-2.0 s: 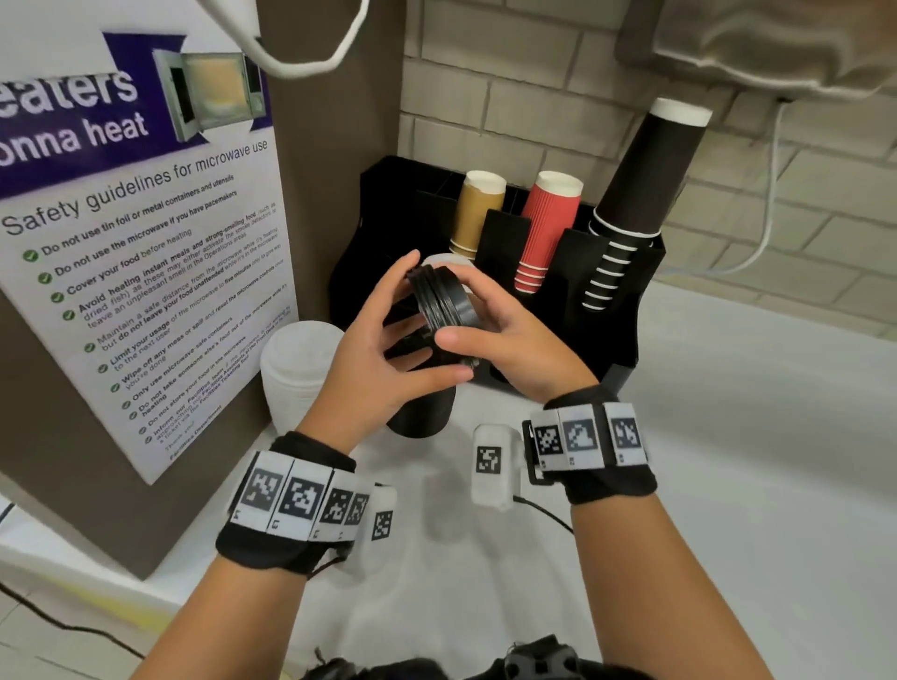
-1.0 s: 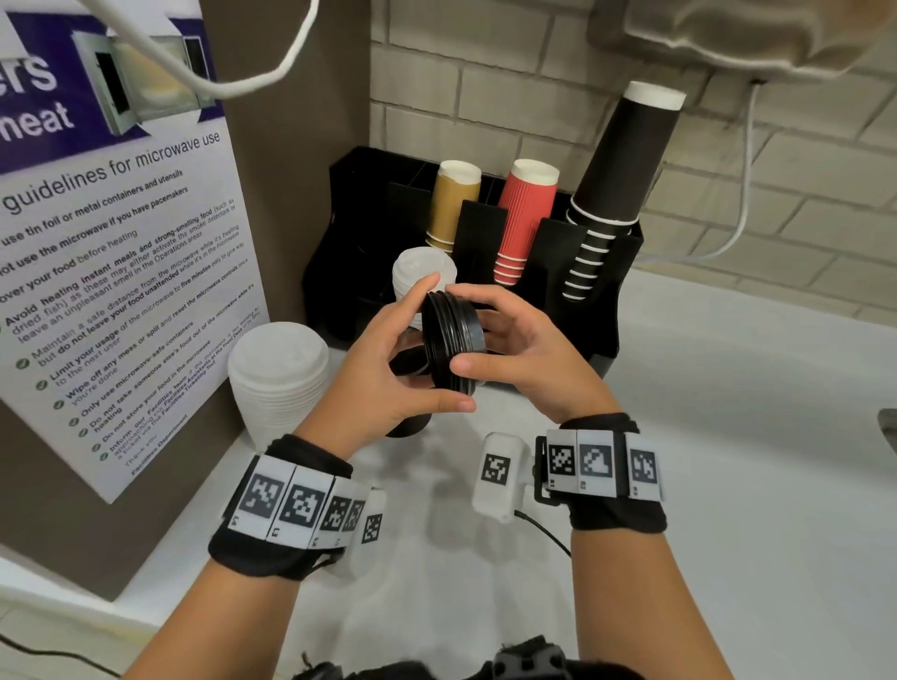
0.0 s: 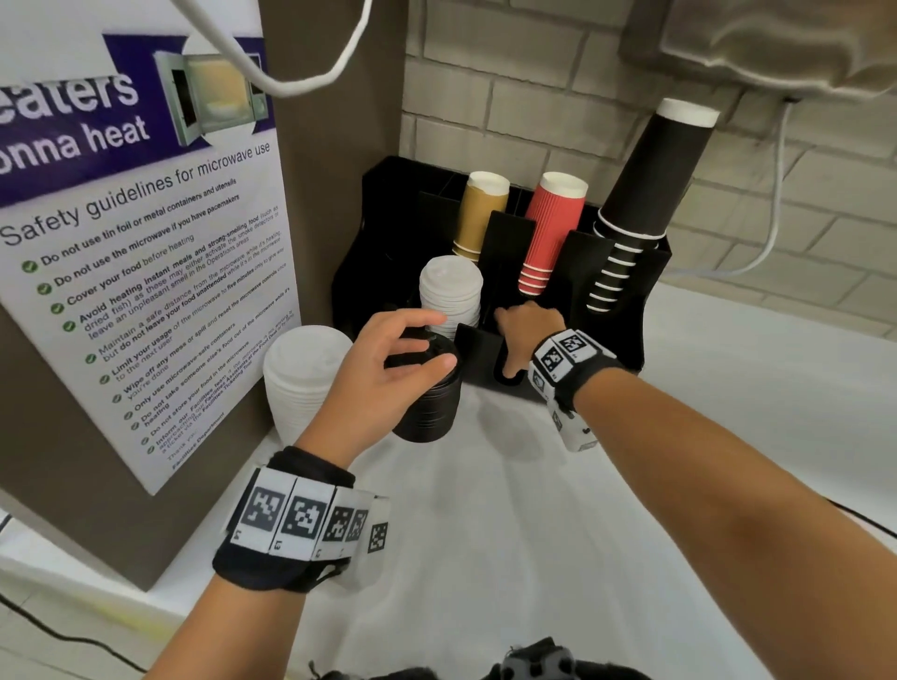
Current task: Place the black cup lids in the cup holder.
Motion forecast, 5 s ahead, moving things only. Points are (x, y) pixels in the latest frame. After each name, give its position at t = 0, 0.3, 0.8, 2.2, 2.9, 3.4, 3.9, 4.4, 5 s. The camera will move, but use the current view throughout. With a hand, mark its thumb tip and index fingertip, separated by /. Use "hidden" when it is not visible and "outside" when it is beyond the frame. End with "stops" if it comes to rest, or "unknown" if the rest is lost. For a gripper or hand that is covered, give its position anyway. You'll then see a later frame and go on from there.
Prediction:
bunch of black cup lids: (425, 351) (425, 351) (420, 355) (470, 333) (521, 316) hidden hidden hidden hidden
bunch of black cup lids: hidden hidden hidden hidden (431, 370) (431, 370) (431, 370) (411, 369) (460, 342)
left hand: (449, 357)/(446, 316) (438, 357)/(436, 317) (399, 337)/(398, 306) (477, 381)/(444, 278) (439, 392)/(441, 355) (430, 395)/(434, 361) (424, 396)/(429, 364) (416, 432)/(418, 412) (480, 400)/(441, 293)
right hand: (511, 371)/(506, 327) (513, 382)/(505, 350) (408, 395)/(403, 324) (467, 344)/(458, 284) (515, 345)/(522, 292) (508, 382)/(505, 333) (503, 318)/(496, 304) (415, 409)/(391, 348) (448, 367)/(444, 302)

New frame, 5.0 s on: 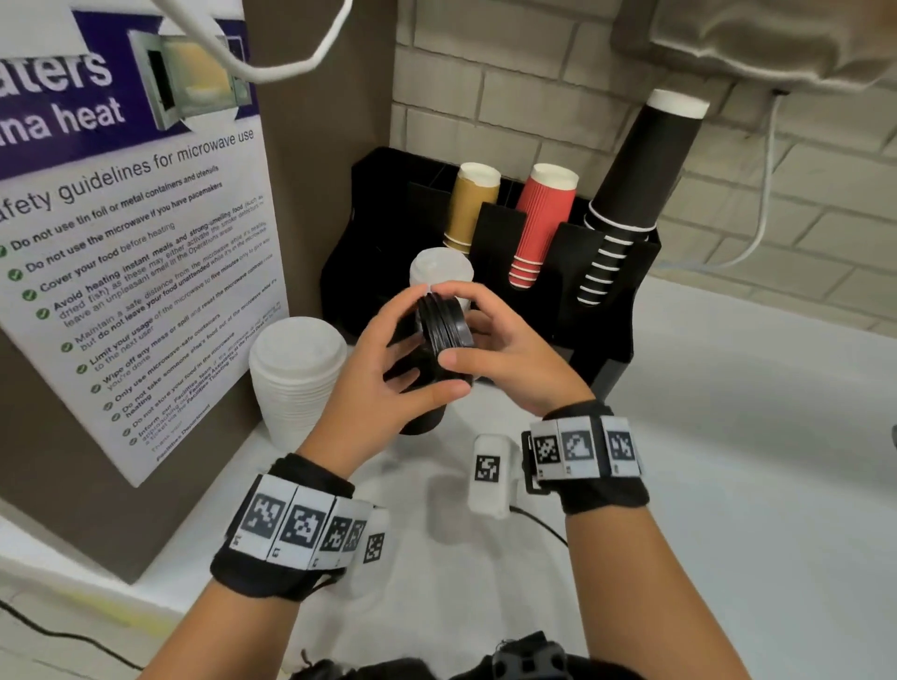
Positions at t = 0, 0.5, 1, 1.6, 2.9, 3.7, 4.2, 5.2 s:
bunch of black cup lids: (444, 331) (476, 357) (469, 352) (505, 299) hidden hidden hidden hidden
bunch of black cup lids: hidden hidden hidden (413, 367) (413, 367) (404, 350) (436, 347) (531, 264)
left hand: (467, 390)/(429, 283) (494, 413)/(474, 302) (482, 405)/(456, 298) (435, 428)/(436, 395) (440, 437)/(444, 408) (417, 428)/(416, 425) (452, 403)/(420, 285) (426, 400)/(426, 346)
right hand: (436, 358)/(432, 293) (472, 373)/(469, 309) (454, 378)/(458, 311) (503, 337)/(495, 287) (496, 335)/(488, 307) (400, 387)/(390, 318) (439, 355)/(429, 293) (506, 269)/(544, 233)

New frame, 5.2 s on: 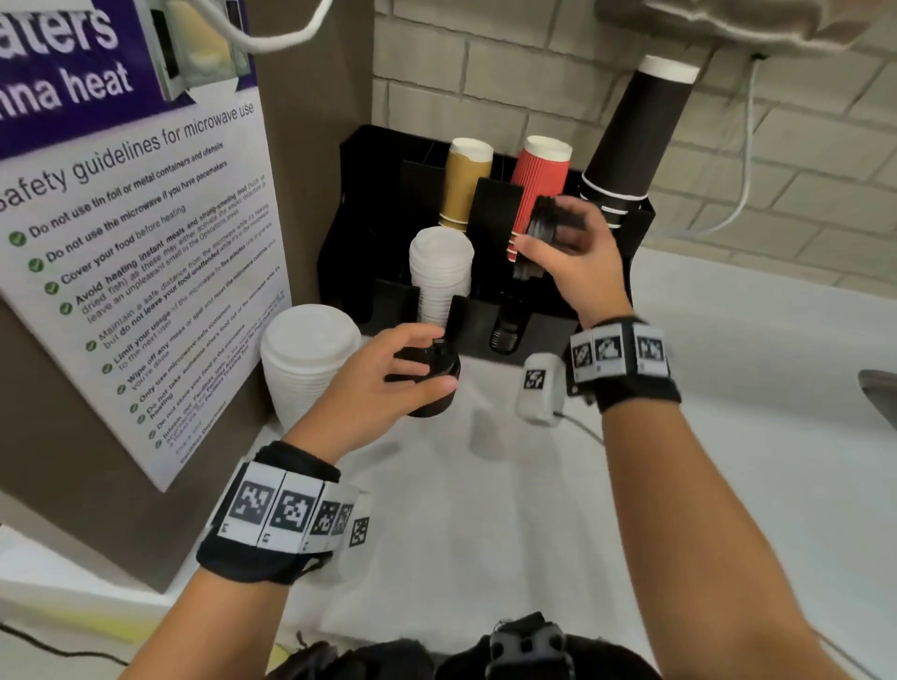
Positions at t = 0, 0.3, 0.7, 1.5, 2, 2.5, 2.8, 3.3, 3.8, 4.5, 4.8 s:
bunch of black cup lids: (544, 236) (516, 280) (504, 305) hidden hidden hidden hidden hidden hidden hidden hidden
bunch of black cup lids: hidden hidden (431, 361) (431, 361) (424, 349) (486, 342) (492, 340) (544, 253) (514, 287) hidden hidden
left hand: (453, 378)/(445, 325) (451, 380)/(453, 341) (443, 383)/(447, 347) (420, 386)/(421, 360) (431, 386)/(434, 356) (491, 403)/(450, 285) (491, 405)/(451, 285) (468, 392)/(457, 343) (457, 409)/(452, 370) stops
right hand: (517, 242)/(550, 204) (511, 305)/(503, 255) (501, 332)/(490, 282) (428, 364)/(417, 313) (413, 385)/(399, 319) (472, 360)/(456, 296) (480, 363)/(467, 295) (510, 276)/(532, 221) (510, 324)/(492, 275) (503, 327)/(507, 281) (499, 302)/(488, 266)

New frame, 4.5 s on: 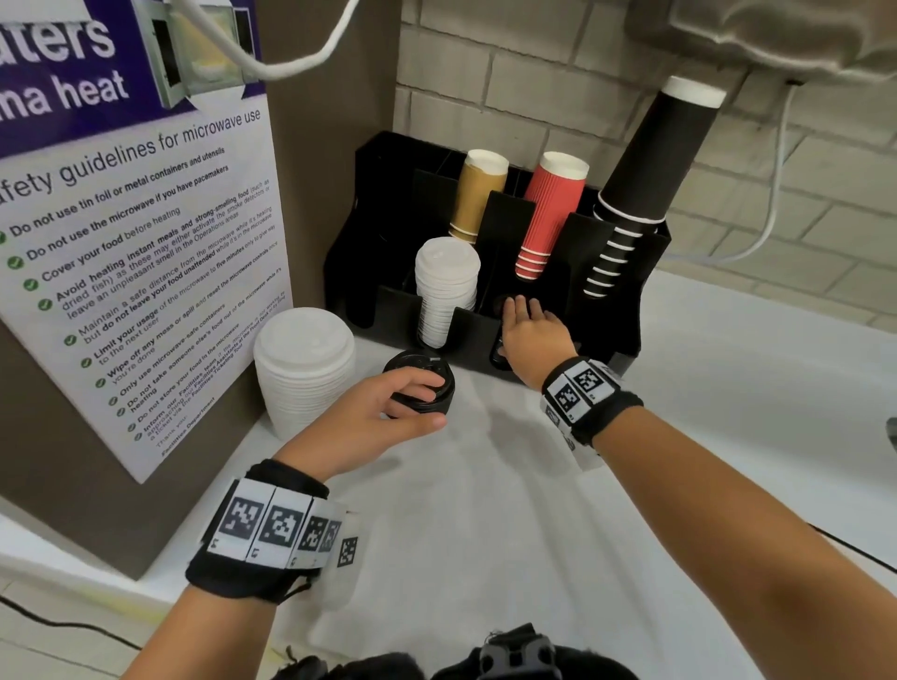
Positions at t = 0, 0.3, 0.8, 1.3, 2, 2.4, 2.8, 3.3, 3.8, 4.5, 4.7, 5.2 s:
bunch of black cup lids: (421, 374) (421, 374) (403, 379) (428, 354) (498, 288) (515, 288) (508, 308) hidden hidden hidden hidden hidden
bunch of black cup lids: hidden hidden hidden hidden hidden (419, 380) (419, 380) (419, 380) (404, 388) (458, 371) (475, 369) (484, 383)
left hand: (444, 419)/(447, 380) (438, 421)/(444, 382) (416, 443)/(420, 414) (457, 404)/(413, 297) (456, 402)/(436, 328) (430, 418)/(429, 376) (426, 412)/(426, 372) (415, 428)/(414, 409) (395, 442)/(378, 443) (472, 426)/(442, 310) (488, 424)/(458, 308) (492, 436)/(461, 311)
right hand: (505, 343)/(513, 296) (500, 317)/(493, 280) (410, 421)/(392, 345) (428, 384)/(417, 310) (484, 317)/(495, 260) (516, 320)/(506, 272) (508, 349)/(502, 288) (475, 332)/(469, 279) (408, 425)/(390, 356) (455, 395)/(444, 322) (472, 393)/(467, 319) (468, 406)/(473, 330)

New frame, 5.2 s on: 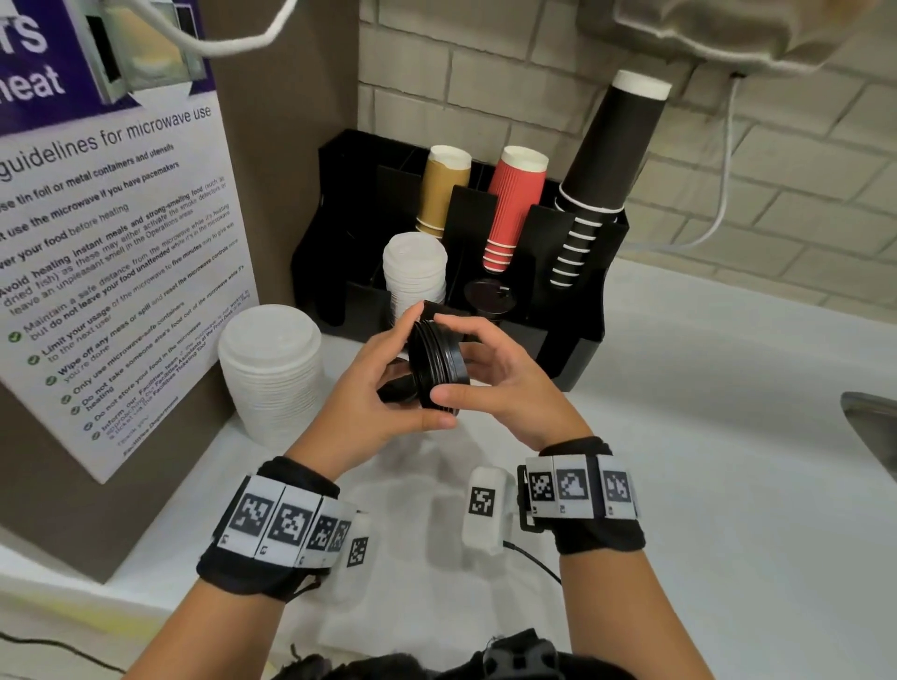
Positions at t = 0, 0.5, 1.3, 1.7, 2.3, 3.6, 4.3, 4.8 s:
bunch of black cup lids: (439, 366) (496, 269) hidden hidden (488, 288) (488, 288) hidden hidden
bunch of black cup lids: hidden (390, 387) (390, 387) (390, 387) (384, 391) (436, 348) (488, 279) hidden
left hand: (455, 420)/(422, 302) (412, 397)/(410, 365) (402, 393)/(402, 369) (389, 397)/(388, 376) (376, 409)/(377, 390) (457, 414)/(426, 304) (420, 395)/(414, 360) (428, 399)/(425, 364)
right hand: (432, 393)/(435, 320) (491, 303)/(490, 236) (489, 326)/(492, 276) (472, 328)/(485, 259) (373, 426)/(362, 376) (426, 375)/(423, 309) (483, 303)/(475, 252) (475, 322)/(483, 262)

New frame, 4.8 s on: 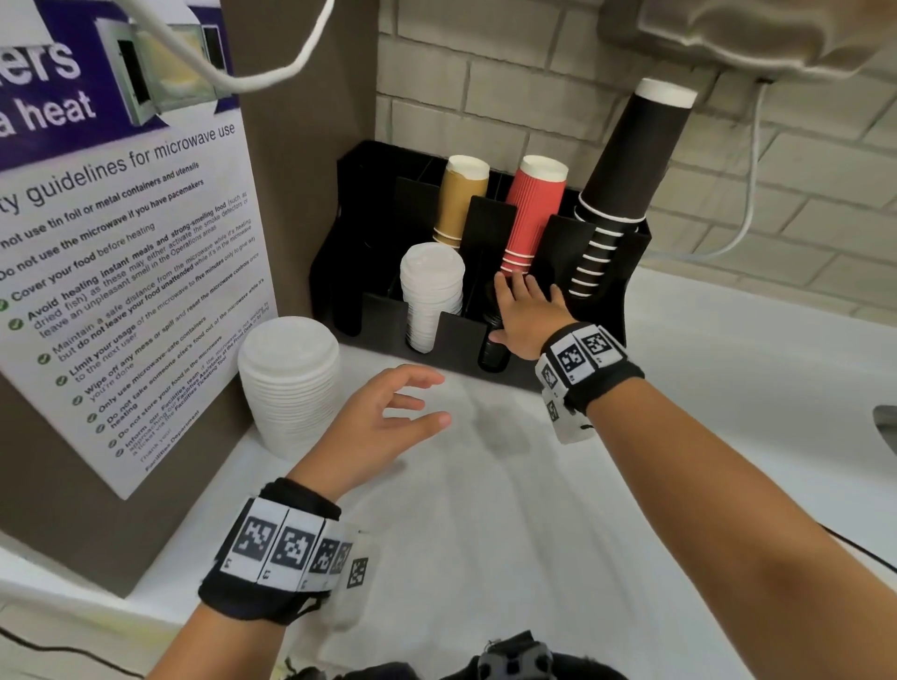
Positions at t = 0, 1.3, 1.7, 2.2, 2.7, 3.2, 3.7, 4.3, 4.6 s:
stack of large white lids: (290, 381) (396, 384) (498, 388) (508, 385) (507, 394) stops
small bunch of white lids: hidden hidden hidden hidden (483, 351) (481, 320) (500, 333) (584, 300) (559, 338)
left hand: (447, 415)/(444, 379) (393, 410)/(404, 336) (491, 415)/(508, 337) (507, 391)/(511, 307) (432, 369)/(429, 349) (506, 389)/(454, 269) (522, 397)/(477, 269) (435, 329)/(432, 298) (432, 331)/(436, 313)
right hand: (493, 334)/(501, 273) (393, 418)/(392, 350) (488, 401)/(494, 350) (506, 392)/(541, 320) (467, 393)/(472, 307) (463, 364)/(463, 278) (493, 370)/(486, 279) (571, 336)/(585, 275) (573, 376)/(564, 324)

